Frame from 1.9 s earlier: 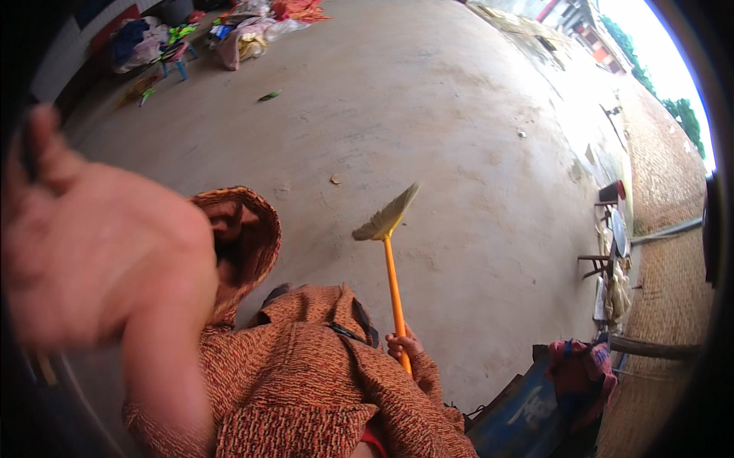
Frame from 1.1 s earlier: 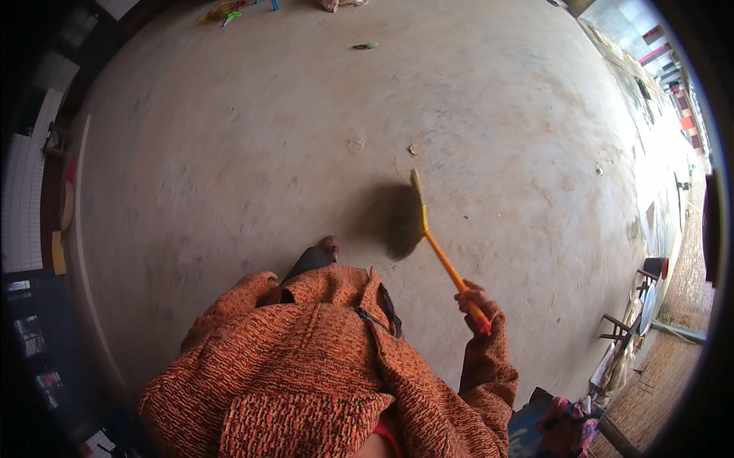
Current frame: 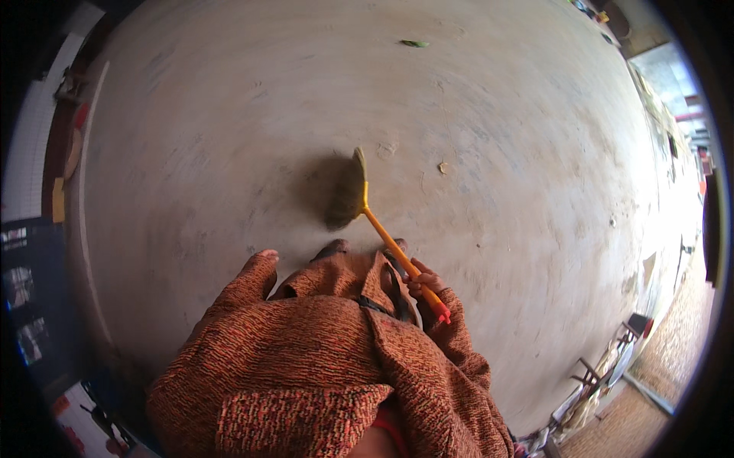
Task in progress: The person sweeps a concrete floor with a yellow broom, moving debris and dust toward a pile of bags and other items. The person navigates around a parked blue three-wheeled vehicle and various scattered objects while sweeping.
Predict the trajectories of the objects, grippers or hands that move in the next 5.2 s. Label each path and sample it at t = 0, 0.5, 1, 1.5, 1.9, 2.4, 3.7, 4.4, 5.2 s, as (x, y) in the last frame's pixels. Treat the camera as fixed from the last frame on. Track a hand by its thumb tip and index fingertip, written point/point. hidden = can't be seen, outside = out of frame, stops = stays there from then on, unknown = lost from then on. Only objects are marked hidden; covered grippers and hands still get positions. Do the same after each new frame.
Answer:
yellow broom with orange handle: (376, 224) (463, 217) (453, 182) (401, 192) (476, 204) (521, 172) (504, 120) (465, 52) (490, 39)
left hand: (277, 259)/(275, 253) (297, 267)/(294, 263) (295, 302)/(291, 295) (297, 289)/(292, 286) (312, 286)/(309, 279) (314, 290)/(308, 285) (342, 171)/(335, 172) (339, 170)/(335, 171) (338, 135)/(335, 137)
right hand: (417, 278)/(411, 259) (495, 252)/(489, 246) (484, 236)/(475, 223) (450, 210)/(439, 208) (511, 236)/(501, 231) (534, 209)/(527, 196) (538, 144)/(529, 141) (500, 79)/(488, 76) (530, 60)/(522, 61)

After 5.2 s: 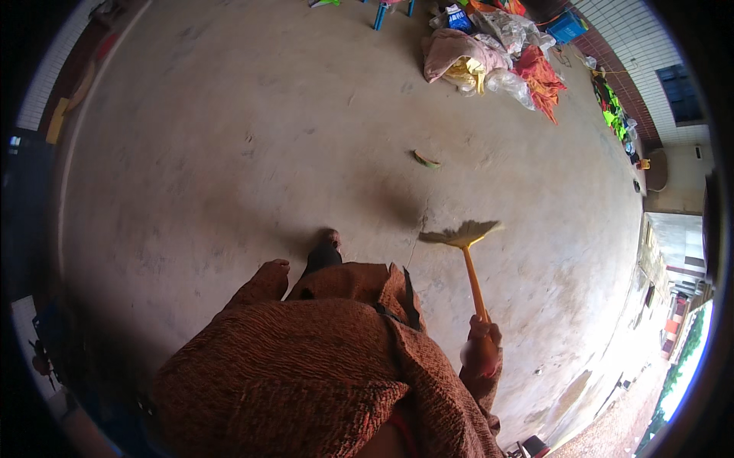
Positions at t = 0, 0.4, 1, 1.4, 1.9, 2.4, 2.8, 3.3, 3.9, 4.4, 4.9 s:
yellow broom with orange handle: (471, 273) (436, 192) (473, 223) (509, 262) (452, 201) (480, 198) (522, 231) (533, 201) (529, 189) (512, 126) (521, 116)
curved watermelon rind: (424, 160) (424, 160) (456, 160) (471, 160) (471, 160) (476, 160) (502, 162) (499, 162) (497, 162) (503, 170) (503, 170)
left hand: (285, 267)/(284, 263) (274, 264)/(271, 260) (294, 270)/(292, 260) (304, 249)/(301, 241) (295, 253)/(296, 240) (296, 252)/(293, 245) (312, 249)/(310, 239) (334, 239)/(340, 226) (357, 175)/(350, 174) (378, 168)/(369, 164) (393, 171)/(388, 166)
right hand: (486, 323)/(478, 321) (461, 261)/(453, 248) (496, 259)/(490, 257) (510, 292)/(506, 288) (469, 254)/(462, 237) (512, 238)/(506, 231) (535, 261)/(532, 259) (533, 251)/(532, 237) (543, 213)/(537, 211) (538, 181)/(531, 167) (539, 149)/(533, 143)

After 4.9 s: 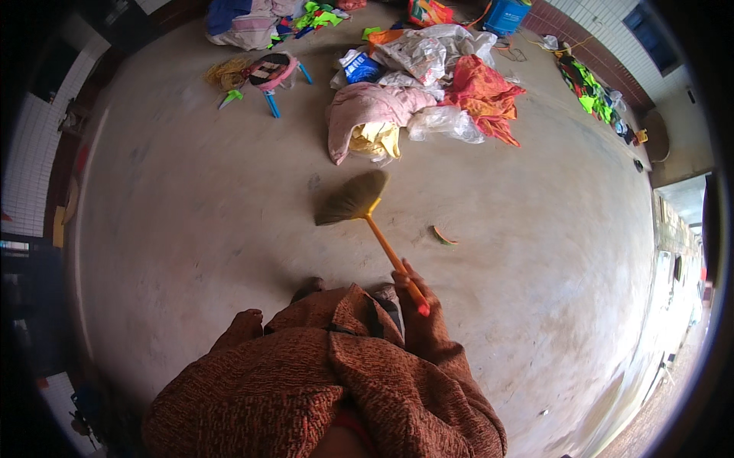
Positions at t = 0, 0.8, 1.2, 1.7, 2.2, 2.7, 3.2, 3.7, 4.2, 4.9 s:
yellow broom with orange handle: (378, 235) (514, 291) (489, 229) (496, 219) (512, 175) (533, 199) (530, 221) (470, 234) (507, 249) (519, 224)
curved watermelon rind: (443, 237) (443, 237) (443, 237) (443, 237) (443, 237) (443, 237) (443, 237) (443, 237) (482, 216) (534, 206)
left hand: (262, 324)/(261, 317) (284, 295)/(285, 288) (297, 281)/(296, 279) (331, 248)/(331, 242) (345, 234)/(346, 225) (363, 229)/(361, 226) (375, 215)/(369, 215) (357, 204)/(353, 204) (356, 203)/(350, 203) (386, 197)/(377, 196)
right hand: (406, 279)/(404, 265) (501, 324)/(509, 312) (490, 284)/(492, 263) (513, 260)/(507, 253) (519, 225)/(518, 214) (534, 229)/(531, 224) (530, 278)/(527, 266) (494, 290)/(487, 284) (524, 290)/(518, 286) (513, 276)/(517, 265)

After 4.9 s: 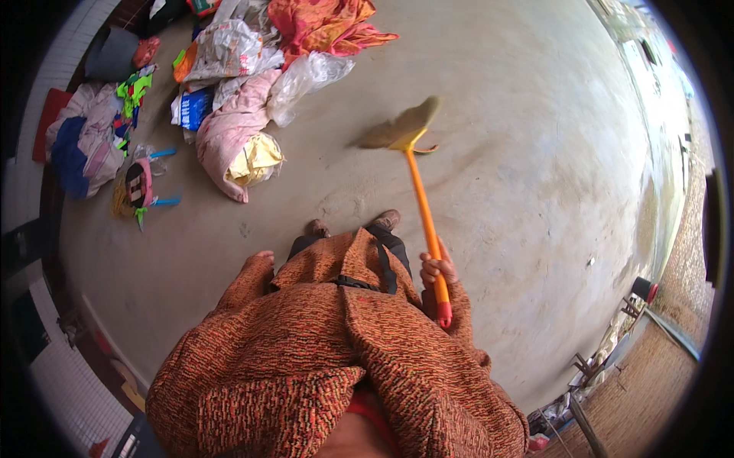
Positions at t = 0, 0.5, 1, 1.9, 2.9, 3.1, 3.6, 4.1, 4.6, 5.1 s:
yellow broom with orange handle: (419, 187) (483, 184) (464, 155) (506, 53) outside outside outside outside outside outside
curved watermelon rind: (425, 150) (441, 133) (448, 129) stops
left hand: (276, 256)/(273, 252) (274, 253)/(271, 249) (278, 256)/(274, 248) (309, 163)/(308, 163) (298, 106)/(295, 105) (304, 83)/(304, 85) (294, 47)/(296, 48) (305, 51)/(304, 52) (313, 28)/(311, 30) (307, 25)/(307, 24)
right hand: (436, 262)/(441, 235) (481, 231)/(489, 213) (469, 218)/(474, 193) (522, 115)/(518, 103) (437, 20)/(431, 17) (464, 18)/(459, 17) outside outside outside outside

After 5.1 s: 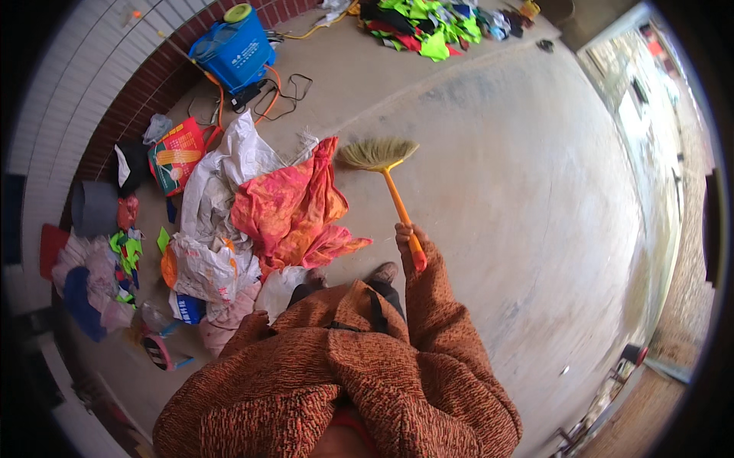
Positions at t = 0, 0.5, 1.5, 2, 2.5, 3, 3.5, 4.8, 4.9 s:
yellow broom with orange handle: (395, 194) (447, 268) (472, 224) (517, 189) (491, 109) (497, 127) (550, 126) (565, 192) (567, 193)
left hand: (271, 324)/(271, 314) (280, 297)/(281, 287) (304, 278)/(301, 275) (323, 225)/(322, 226) (312, 197)/(308, 199) (354, 174)/(348, 177) (384, 133)/(378, 135) (440, 78)/(435, 80) (439, 79)/(433, 82)
right hand: (411, 225)/(407, 226) (462, 317)/(456, 309) (496, 263)/(491, 261) (530, 226)/(526, 220) (506, 148)/(499, 144) (519, 172)/(511, 163) (556, 160)/(553, 155) (556, 199)/(555, 200) (557, 200)/(556, 201)

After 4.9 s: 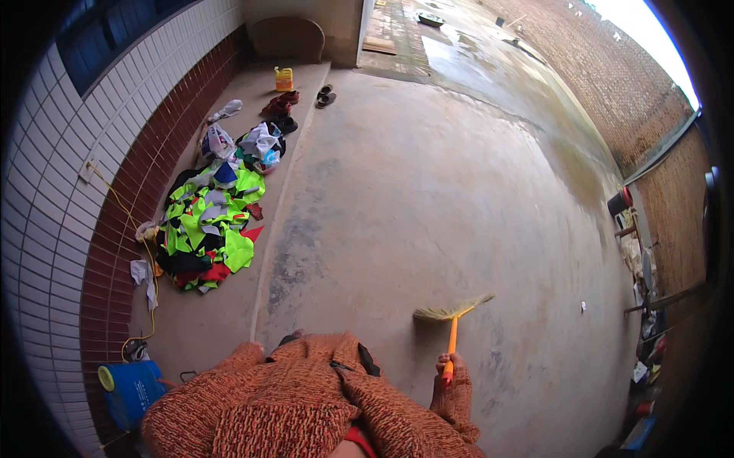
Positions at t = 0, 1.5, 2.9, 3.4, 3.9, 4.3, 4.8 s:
yellow broom with orange handle: (453, 332) (414, 424) outside (468, 447) (527, 381) (527, 438) (504, 428)
curved watermelon rind: hidden (449, 439) (449, 439) (471, 439) (495, 406) (495, 406) (511, 412)
left hand: (264, 348)/(263, 347) (267, 339)/(268, 335) (289, 349)/(290, 347) (324, 372)/(324, 366) (399, 356)/(397, 351) (405, 346)/(402, 344) (427, 358)/(424, 354)
right hand: (447, 354)/(448, 353) (427, 425)/(425, 428) outside (461, 440)/(458, 442) (520, 413)/(517, 406) outside (492, 436)/(491, 435)

